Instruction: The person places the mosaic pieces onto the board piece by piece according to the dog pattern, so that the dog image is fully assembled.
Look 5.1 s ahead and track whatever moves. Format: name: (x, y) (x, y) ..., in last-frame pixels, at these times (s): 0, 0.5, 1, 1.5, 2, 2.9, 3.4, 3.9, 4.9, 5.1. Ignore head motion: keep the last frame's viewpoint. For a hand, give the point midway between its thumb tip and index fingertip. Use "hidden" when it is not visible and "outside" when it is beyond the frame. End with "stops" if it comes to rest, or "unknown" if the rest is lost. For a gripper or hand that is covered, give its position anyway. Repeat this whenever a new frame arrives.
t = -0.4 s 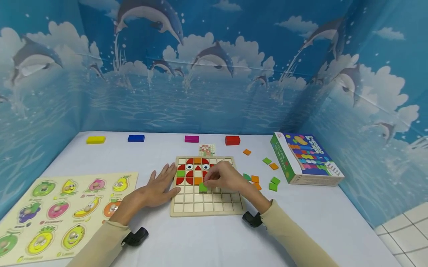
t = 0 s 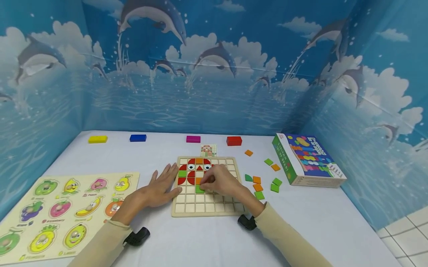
orange square tile: (257, 179) (257, 179) (257, 180) (256, 180) (257, 179) (210, 190) stops
right hand: (207, 187) (209, 188) (253, 178) (262, 179) (262, 177) (215, 186) (217, 190) (245, 182) (265, 190) (265, 190)

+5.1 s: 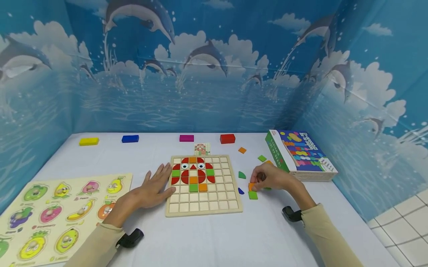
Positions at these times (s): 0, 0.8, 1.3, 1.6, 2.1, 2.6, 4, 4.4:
orange square tile: (251, 186) (214, 187) stops
teal quarter-circle tile: (242, 175) (242, 175) (242, 175) (242, 175) (242, 175) (242, 175) (224, 182) (220, 187)
right hand: (258, 186) (219, 184) (218, 188) (222, 185) (251, 191) (267, 185) (232, 179) (228, 186)

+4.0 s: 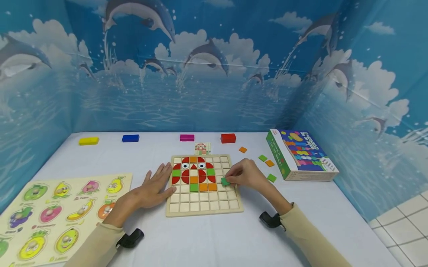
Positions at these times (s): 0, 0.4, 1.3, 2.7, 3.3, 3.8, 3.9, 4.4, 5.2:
small dark blue curved tile: hidden hidden (237, 177) (230, 182) (229, 187) (230, 183) (230, 182) (230, 182) (232, 187)
right hand: (232, 179) (229, 185) (244, 178) (236, 185) stops

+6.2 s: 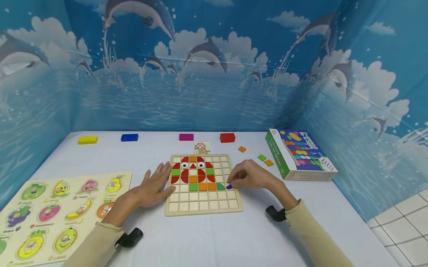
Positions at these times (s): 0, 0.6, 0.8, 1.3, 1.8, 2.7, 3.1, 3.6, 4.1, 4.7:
light green square tile: hidden hidden (259, 175) (255, 174) (202, 195) (193, 196) stops
orange square tile: (241, 149) (241, 149) (241, 149) (241, 149) (241, 149) (241, 149) (241, 149) (242, 149) (242, 149) (224, 172)
right hand: (238, 182) (260, 173) (264, 175) (259, 171) (209, 191) (207, 187) (247, 164) (249, 148) (249, 150) (232, 170)

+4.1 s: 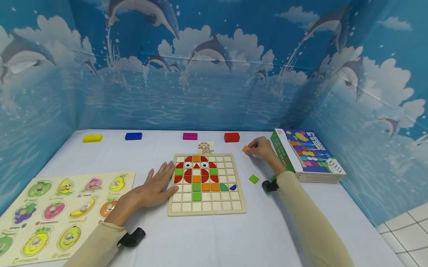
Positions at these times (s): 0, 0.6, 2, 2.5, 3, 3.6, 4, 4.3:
orange square tile: (246, 149) (227, 172) (206, 196) stops
orange square tile: (274, 164) (274, 164) (274, 164) (262, 163) (251, 162) (253, 165) (236, 176) (218, 193)
right hand: (254, 150) (235, 170) (238, 170) (259, 163) (258, 163) (257, 166) (242, 173) (224, 189)

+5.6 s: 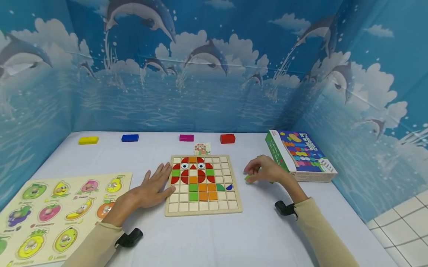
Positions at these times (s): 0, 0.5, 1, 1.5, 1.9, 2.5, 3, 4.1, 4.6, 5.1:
light green square tile: (248, 178) (248, 177) (240, 177) (223, 196) (222, 195) (222, 196) (222, 196) (222, 196) (222, 196) hidden
light green square tile: (261, 157) (261, 157) (261, 157) (261, 157) (261, 157) (260, 158) (260, 158) (251, 160) (220, 177) (196, 206)
right hand: (252, 177) (254, 179) (247, 177) (228, 192) (227, 194) (247, 163) (266, 157) (259, 159) (228, 174) (201, 203)

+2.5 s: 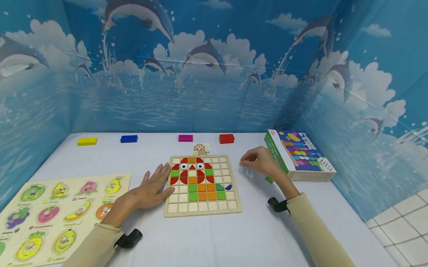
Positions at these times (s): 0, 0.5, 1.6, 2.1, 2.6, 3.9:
light green square tile: (259, 157) (259, 158) (250, 160) (219, 177) (195, 206) (192, 207)
right hand: (246, 163) (265, 157) (258, 159) (227, 174) (200, 203) (199, 209)

